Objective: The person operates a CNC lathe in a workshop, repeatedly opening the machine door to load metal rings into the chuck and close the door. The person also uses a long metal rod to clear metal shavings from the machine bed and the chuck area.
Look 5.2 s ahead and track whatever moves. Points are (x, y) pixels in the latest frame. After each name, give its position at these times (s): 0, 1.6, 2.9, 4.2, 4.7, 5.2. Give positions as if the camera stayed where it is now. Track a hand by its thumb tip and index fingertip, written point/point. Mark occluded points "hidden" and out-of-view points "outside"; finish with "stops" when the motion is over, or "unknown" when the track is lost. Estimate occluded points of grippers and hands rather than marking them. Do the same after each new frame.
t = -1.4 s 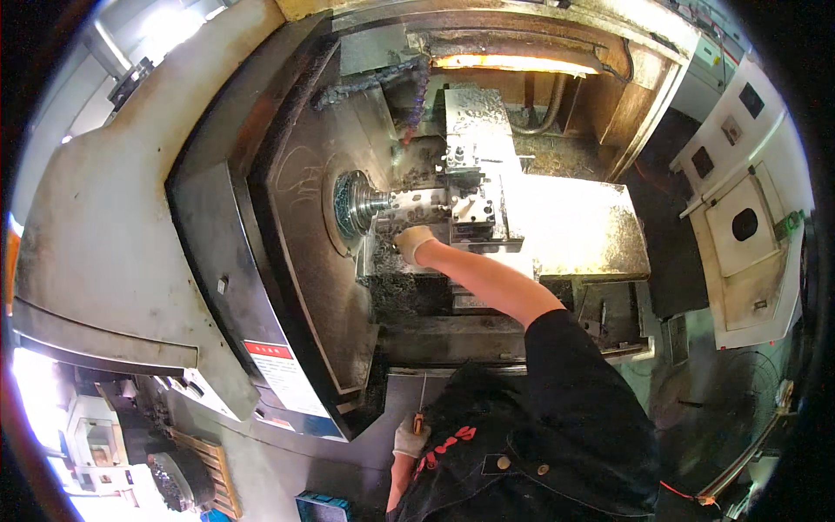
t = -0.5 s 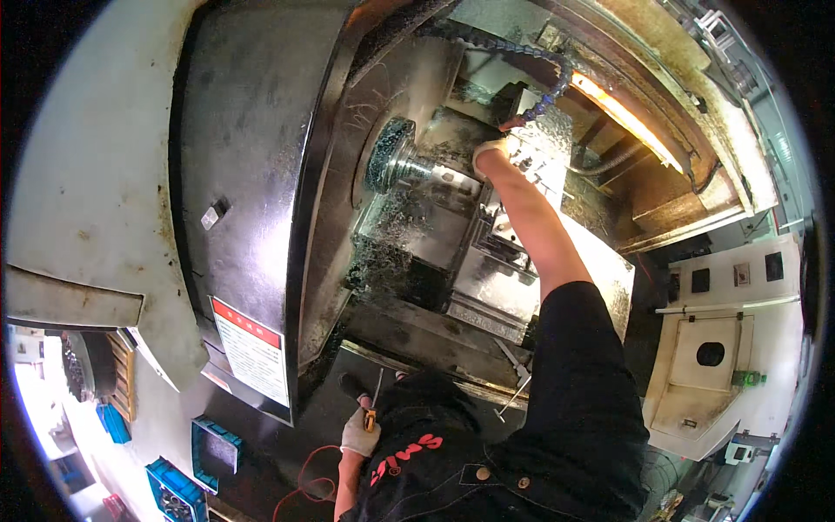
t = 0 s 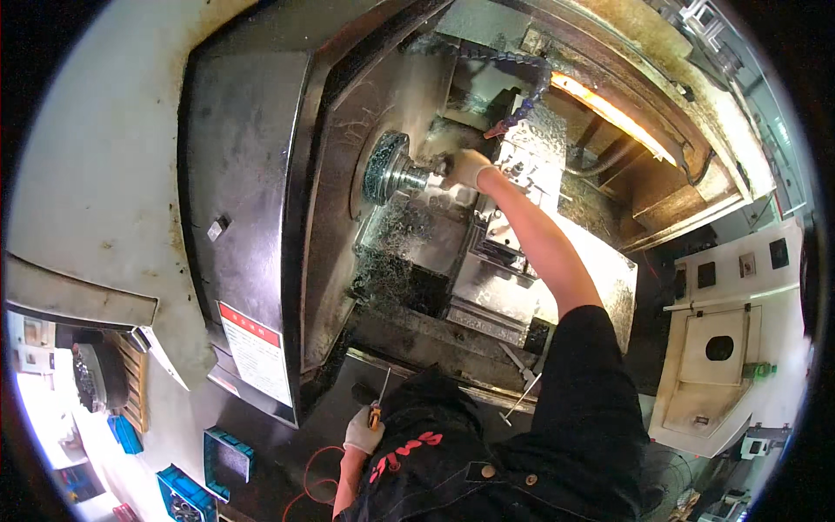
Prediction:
orange-handled metal rod: (377, 410) (381, 264) (154, 357) (179, 370) (266, 426) (305, 451)
gray sliding lathe door with red-and-white label: (245, 228) (245, 228) (245, 228) (215, 348) (313, 341) (499, 389)
metal ring: (441, 167) (463, 187) (444, 180) (409, 227) hidden hidden
left hand: (380, 421)/(375, 412) (385, 289)/(372, 278) (153, 356)/(127, 320) (183, 385)/(176, 370) (291, 430)/(265, 408) (329, 453)/(315, 442)
right hand: (454, 180)/(450, 167) (424, 178)/(433, 169) (419, 180)/(429, 173) (296, 420)/(304, 393) (325, 433)/(331, 400) (407, 462)/(406, 433)

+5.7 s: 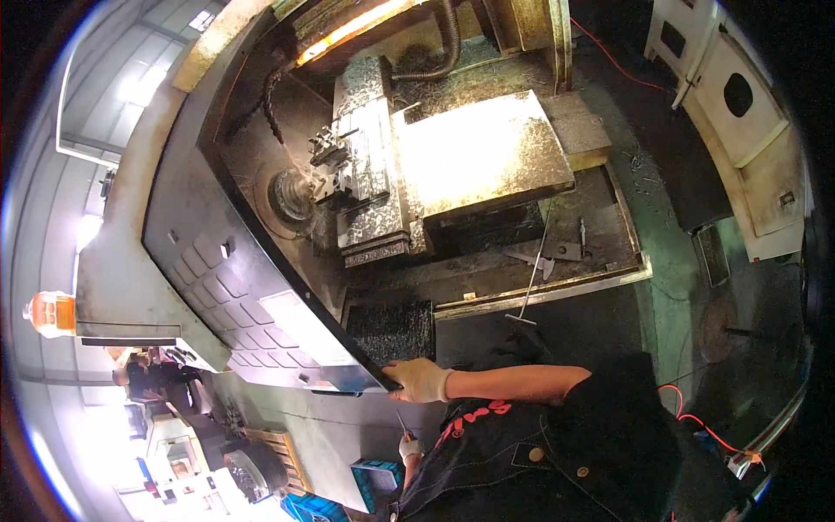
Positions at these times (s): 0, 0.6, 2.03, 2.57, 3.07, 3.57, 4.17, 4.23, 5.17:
orange-handled metal rod: (406, 431) (408, 407) (430, 417) (429, 418) (432, 418) stops
gray sliding lathe door with red-and-white label: (232, 274) (234, 281) (231, 289) stops
left hand: (411, 437)/(410, 436) (417, 413)/(416, 410) (440, 427)/(436, 423) (442, 427)/(438, 424) (444, 428)/(439, 423) stops

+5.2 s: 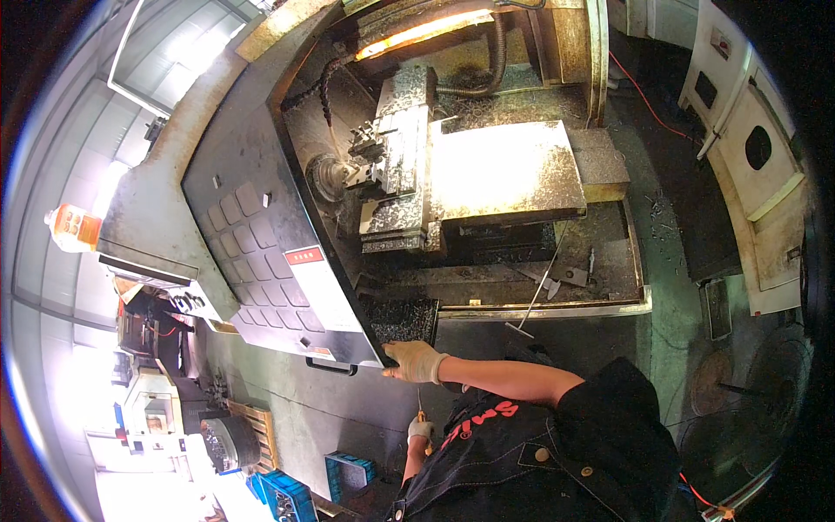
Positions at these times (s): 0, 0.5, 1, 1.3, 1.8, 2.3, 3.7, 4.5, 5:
orange-handled metal rod: (421, 412) (421, 412) (421, 412) (422, 411) (419, 412) (416, 414) (419, 414) (423, 428) (400, 431)
gray sliding lathe door with red-and-white label: (257, 245) (257, 245) (258, 245) (258, 245) (255, 242) (248, 245) hidden (258, 285) (332, 225)
left hand: (432, 423)/(428, 420) (431, 422)/(428, 419) (432, 424)/(429, 420) (433, 422)/(430, 419) (431, 422)/(428, 419) (427, 424)/(423, 421) (430, 423)/(427, 420) (433, 439)/(430, 437) (406, 440)/(407, 438)

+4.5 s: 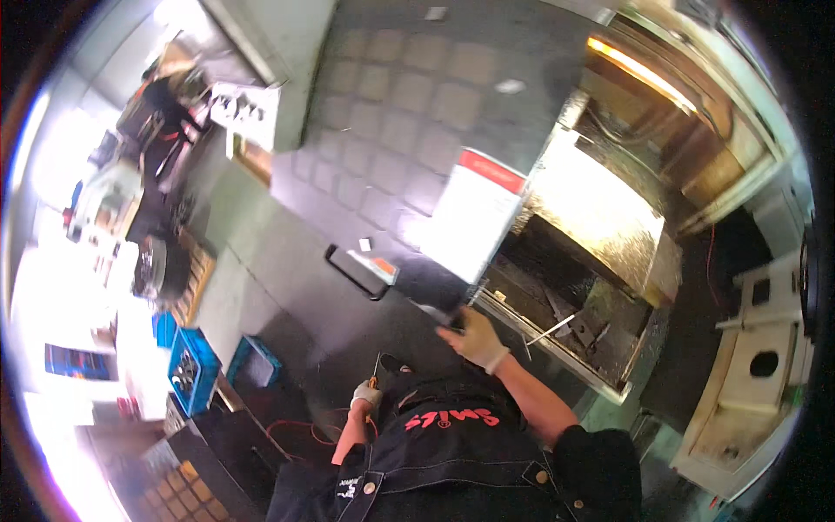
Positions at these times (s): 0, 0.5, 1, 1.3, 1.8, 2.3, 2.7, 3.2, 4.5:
orange-handled metal rod: (374, 376) (347, 365) (304, 378) (299, 407) (316, 420) (336, 434) (352, 445) (368, 463) outside
gray sliding lathe door with red-and-white label: (411, 150) (464, 147) (374, 156) hidden hidden hidden hidden hidden hidden
dark sliding lathe door with amber window grid: (202, 476) (202, 476) (202, 476) (202, 476) (202, 476) (202, 476) (202, 476) outside outside
metal ring: hidden (520, 371) (303, 309) (216, 368) (208, 426) hidden hidden hidden hidden
metal ring: hidden hidden hidden hidden hidden (196, 396) (189, 410) hidden outside
left hand: (378, 392)/(375, 388) (350, 378)/(349, 375) (307, 393)/(309, 390) (306, 414)/(306, 413) (323, 431)/(325, 434) (359, 420)/(352, 428) (347, 435)/(360, 437) (367, 452)/(366, 460) (260, 521)/outside
right hand: (442, 332)/(448, 313) (518, 367)/(522, 360) (301, 298)/(298, 302) (211, 370)/(217, 371) (210, 424)/(204, 423) (197, 397)/(199, 395) (185, 408)/(190, 411) (201, 435)/(206, 441) outside

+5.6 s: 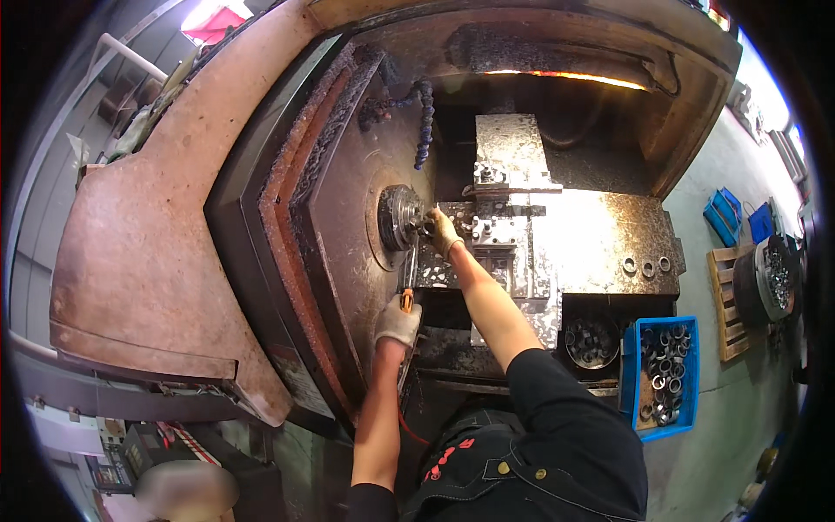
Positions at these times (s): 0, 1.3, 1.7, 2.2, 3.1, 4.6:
orange-handled metal rod: (408, 288) (414, 302) (411, 400) (265, 431) (245, 407) outside
metal ring: (428, 224) (418, 220) (411, 218) (417, 213) (404, 229) hidden
metal ring: hidden (432, 219) (428, 215) (437, 208) (411, 300) outside
left hand: (415, 305)/(407, 303) (419, 317)/(412, 314) (423, 413)/(416, 400) (269, 446)/(256, 428) (261, 414)/(240, 394) outside
right hand: (428, 210)/(421, 212) (418, 220)/(417, 217) (418, 219)/(421, 210) (423, 214)/(425, 205) (412, 302)/(412, 289) outside

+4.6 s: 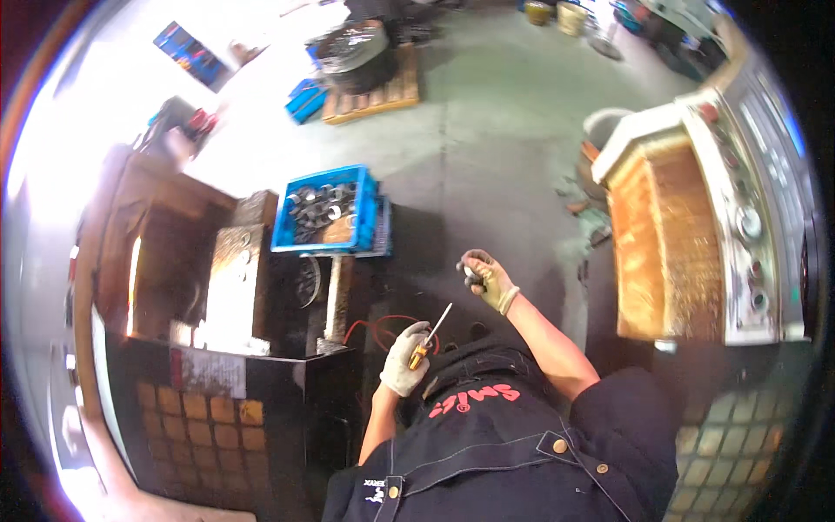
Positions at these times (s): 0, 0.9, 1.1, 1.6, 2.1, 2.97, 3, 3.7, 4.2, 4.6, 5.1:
orange-handled metal rod: (425, 345) (485, 387) (502, 403) (531, 423) (499, 336) (498, 322) (496, 322) (496, 318) (494, 305) (501, 312) (529, 343)
gray sliding lathe door with red-and-white label: (711, 444) (711, 444) (711, 444) (711, 444) (717, 439) (720, 436) (720, 436) (708, 438) (719, 394) (727, 341) (733, 296)
metal ring: (471, 270) (554, 382) (545, 413) (542, 494) hidden hidden hidden hidden hidden hidden (654, 406)
left hand: (421, 362)/(426, 344) (467, 396)/(473, 385) (482, 410)/(489, 398) (518, 427)/(526, 416) (491, 344)/(486, 338) (482, 326)/(484, 317) (482, 327)/(483, 318) (482, 324)/(488, 317) (476, 313)/(486, 308) (479, 318)/(488, 314) (518, 347)/(525, 345)
right hand: (467, 263)/(467, 260) (569, 375)/(556, 372) (559, 408)/(549, 409) (558, 496)/(551, 492) outside outside outside outside (628, 502)/(631, 491) (654, 440)/(651, 422) (655, 405)/(653, 397)

